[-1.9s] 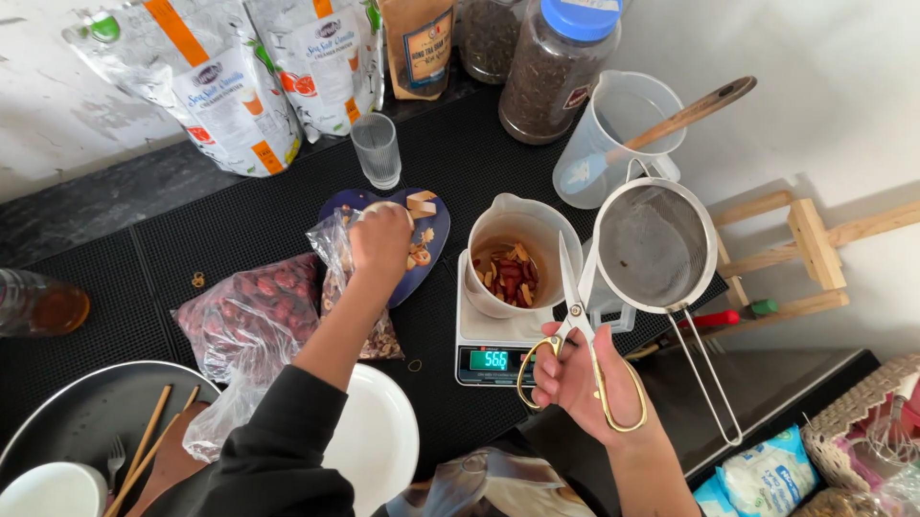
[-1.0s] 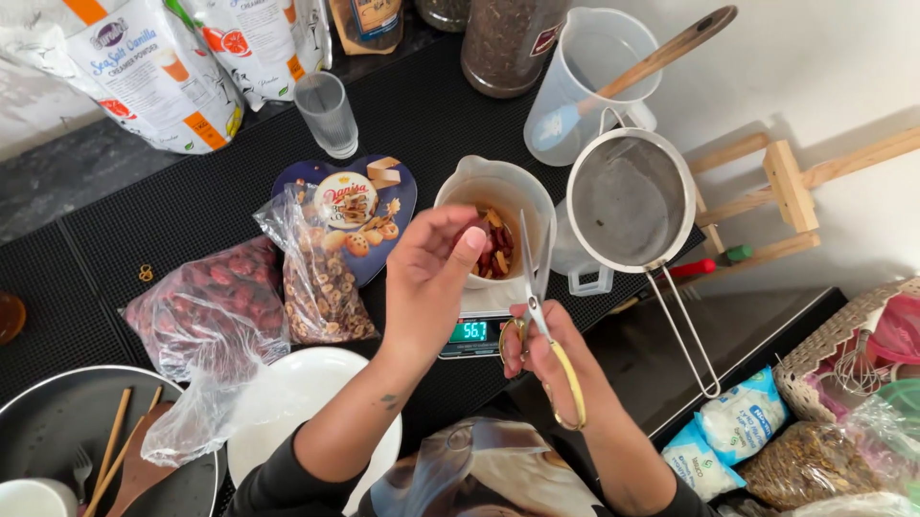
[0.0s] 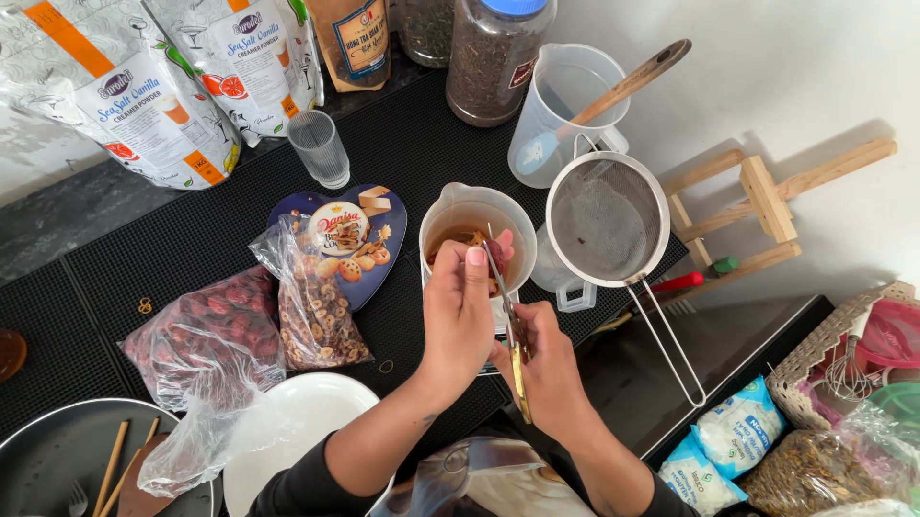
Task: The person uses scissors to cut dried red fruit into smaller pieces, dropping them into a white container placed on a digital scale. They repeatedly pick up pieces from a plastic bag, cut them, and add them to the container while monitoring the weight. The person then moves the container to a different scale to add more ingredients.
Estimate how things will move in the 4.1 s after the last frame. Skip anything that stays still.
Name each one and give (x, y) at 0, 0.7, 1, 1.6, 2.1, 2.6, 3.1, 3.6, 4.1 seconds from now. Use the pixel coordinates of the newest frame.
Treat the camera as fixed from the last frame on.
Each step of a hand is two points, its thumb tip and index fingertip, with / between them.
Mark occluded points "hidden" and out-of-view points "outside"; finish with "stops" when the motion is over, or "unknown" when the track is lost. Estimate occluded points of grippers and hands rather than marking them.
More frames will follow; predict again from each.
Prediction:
dried red date: (492, 253) (478, 253) (476, 257) (474, 252) (462, 247) (469, 248) (483, 260) (474, 253) (473, 248)
left hand: (476, 250)/(493, 268) (471, 242)/(480, 258) (475, 244)/(479, 259) (473, 246)/(473, 254) (452, 238)/(477, 241) (455, 242)/(470, 239) (472, 258)/(475, 248) (461, 249)/(466, 249) (460, 245)/(464, 243)
right hand: (486, 345)/(510, 320) (474, 337)/(497, 333) (477, 342)/(495, 335) (473, 337)/(495, 329) (485, 341)/(497, 329) (486, 347)/(501, 330) (483, 350)/(500, 329) (474, 342)/(492, 330) (483, 341)/(491, 336)

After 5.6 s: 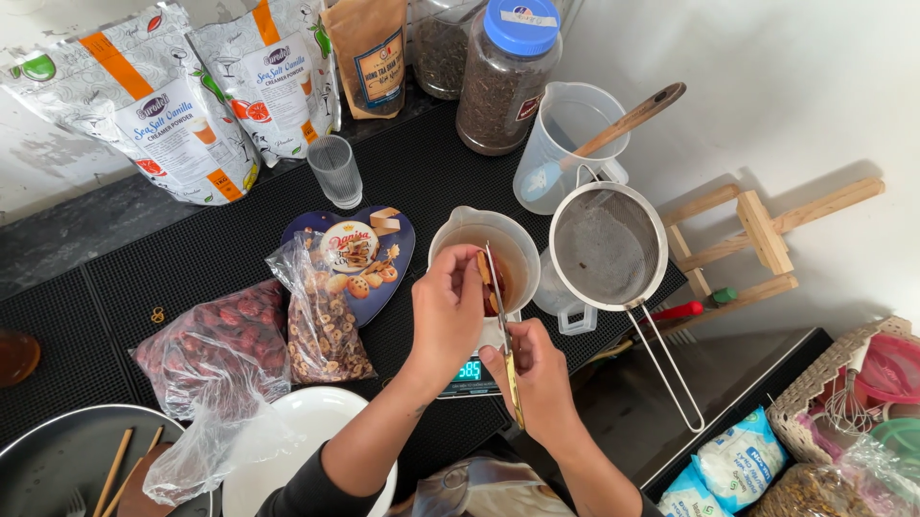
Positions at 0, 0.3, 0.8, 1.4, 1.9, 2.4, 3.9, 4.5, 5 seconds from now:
gold-handled scissors: (503, 325) (504, 320) (517, 305) (503, 325) (502, 325) (499, 324) (512, 326) (531, 327) (564, 342)
dried red date: (483, 267) (482, 265) (456, 247) (477, 260) (481, 265) (478, 266) (486, 273) hidden hidden
left hand: (472, 264)/(484, 258) (469, 270)/(486, 255) (452, 261)/(462, 238) (478, 266)/(481, 260) (481, 270)/(481, 267) (478, 266)/(482, 266) (478, 280)/(488, 269) (362, 244)/(371, 241) (379, 249)/(368, 238)
right hand: (482, 348)/(497, 341) (483, 345)/(502, 335) (540, 315)/(498, 333) (483, 358)/(502, 334) (485, 359)/(503, 344) (480, 357)/(495, 344) (510, 356)/(499, 353) (534, 354)/(515, 352) (566, 377)/(544, 359)

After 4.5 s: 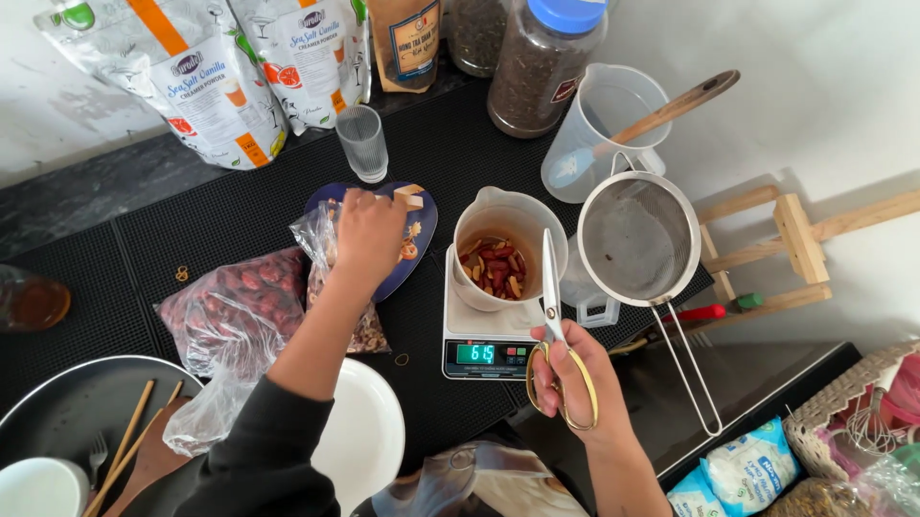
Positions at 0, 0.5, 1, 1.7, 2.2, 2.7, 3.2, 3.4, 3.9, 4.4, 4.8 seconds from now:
gold-handled scissors: (552, 314) (585, 333) (479, 403) (415, 388) stops
white plastic measuring jug: (507, 250) (507, 250) (507, 250) (507, 250) (492, 238) (533, 416) outside outside outside outside outside
left hand: (384, 218)/(393, 216) (401, 224)/(391, 212) (366, 329)/(361, 320) (347, 439)/(349, 420) (322, 479)/(327, 461) (395, 497)/(400, 476) outside outside outside outside outside
right hand: (553, 342)/(532, 339) (583, 369)/(562, 349) (468, 431)/(489, 410) (422, 406)/(434, 380) (512, 290)/(509, 274) (571, 509)/(549, 476) outside outside outside outside outside

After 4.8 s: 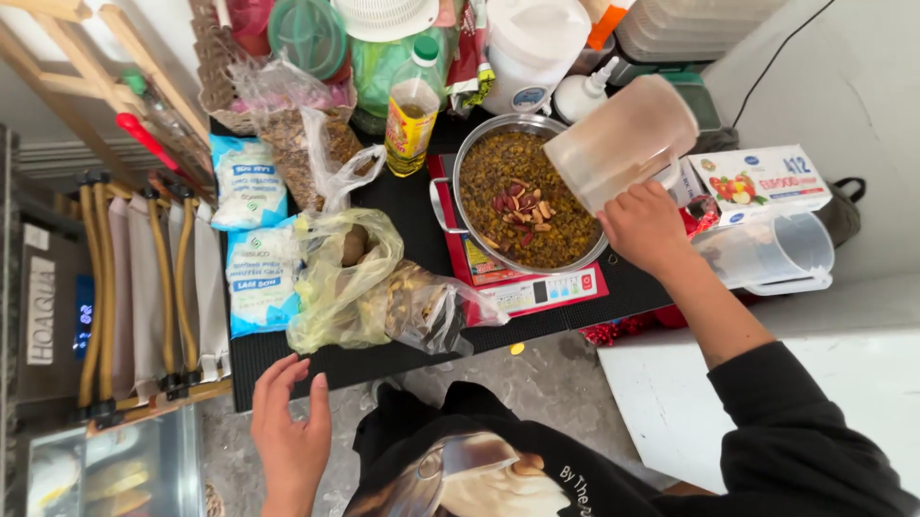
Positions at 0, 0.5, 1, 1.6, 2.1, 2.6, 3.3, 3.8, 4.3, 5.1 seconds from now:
white plastic measuring jug: (621, 142) (643, 149) (313, 278) outside outside stops
left hand: (316, 379)/(306, 362) (358, 438)/(335, 425) outside outside outside outside outside outside outside outside
right hand: (600, 212)/(616, 214) (664, 209)/(667, 241) (422, 301)/(419, 310) outside outside outside outside (24, 510)/outside outside outside

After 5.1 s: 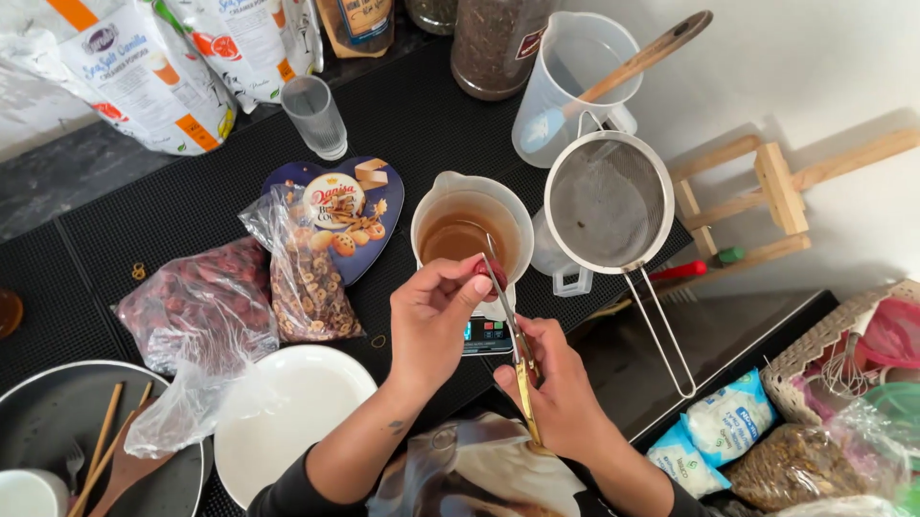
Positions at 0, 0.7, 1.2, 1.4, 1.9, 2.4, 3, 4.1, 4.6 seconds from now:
gold-handled scissors: (513, 327) (486, 328) (491, 335) (494, 334) (495, 335) (482, 329) (479, 322) stops
dried red date: (489, 276) (461, 267) (469, 269) (466, 268) (474, 269) (461, 256) (452, 251) (457, 259) (452, 259)
left hand: (485, 282)/(480, 266) (460, 250)/(463, 238) (456, 262)/(467, 250) (467, 271)/(472, 252) (478, 280)/(473, 248) (467, 267)/(462, 240) (450, 250)/(449, 235) (456, 263)/(456, 251) (450, 249)/(453, 243)
right hand: (500, 367)/(512, 333) (471, 348)/(480, 338) (481, 362)/(484, 346) (479, 364)/(492, 334) (482, 373)/(495, 338) (468, 362)/(477, 343) (468, 352)/(471, 340) (469, 359)/(476, 328) (465, 350)/(479, 323)

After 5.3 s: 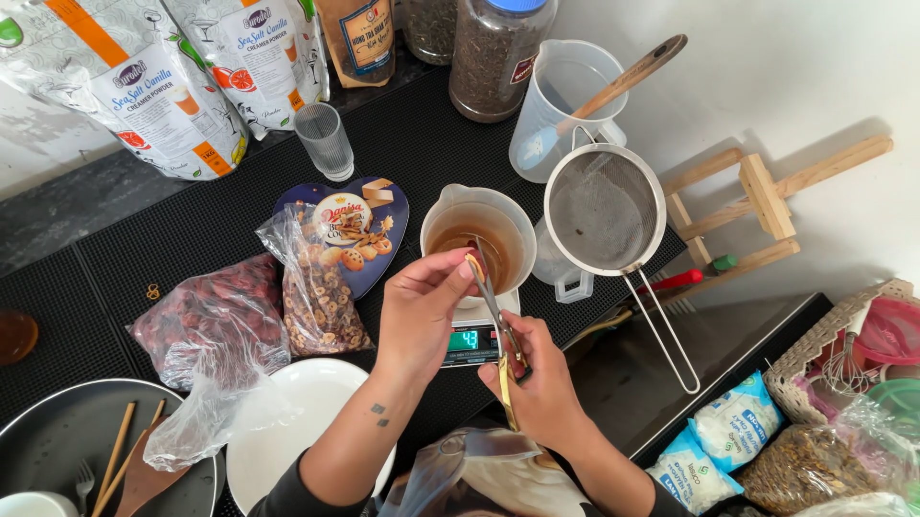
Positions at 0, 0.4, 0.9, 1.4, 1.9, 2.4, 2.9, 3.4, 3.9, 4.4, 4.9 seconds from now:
gold-handled scissors: (499, 322) (501, 323) (497, 318) (526, 307) (533, 313) (528, 312) (569, 303) (572, 299) (564, 312) (550, 322) (544, 319)
left hand: (467, 268)/(468, 252) (468, 265)/(463, 250) (461, 251)/(460, 238) (400, 336)/(397, 331) (368, 222)/(368, 226) (295, 219)/(298, 205) (258, 438)/(245, 427) (229, 394)/(226, 409) (230, 333)/(240, 303) (232, 329)/(231, 325) (244, 351)/(227, 343)
right hand: (484, 366)/(501, 318) (486, 361)/(499, 322) (485, 352)/(494, 329) (529, 342)/(513, 325) (536, 349)/(519, 328) (530, 349)/(516, 330) (568, 342)/(550, 307) (574, 339)/(554, 307) (567, 352)/(547, 321) (551, 360)/(534, 330) (545, 355)/(530, 329)

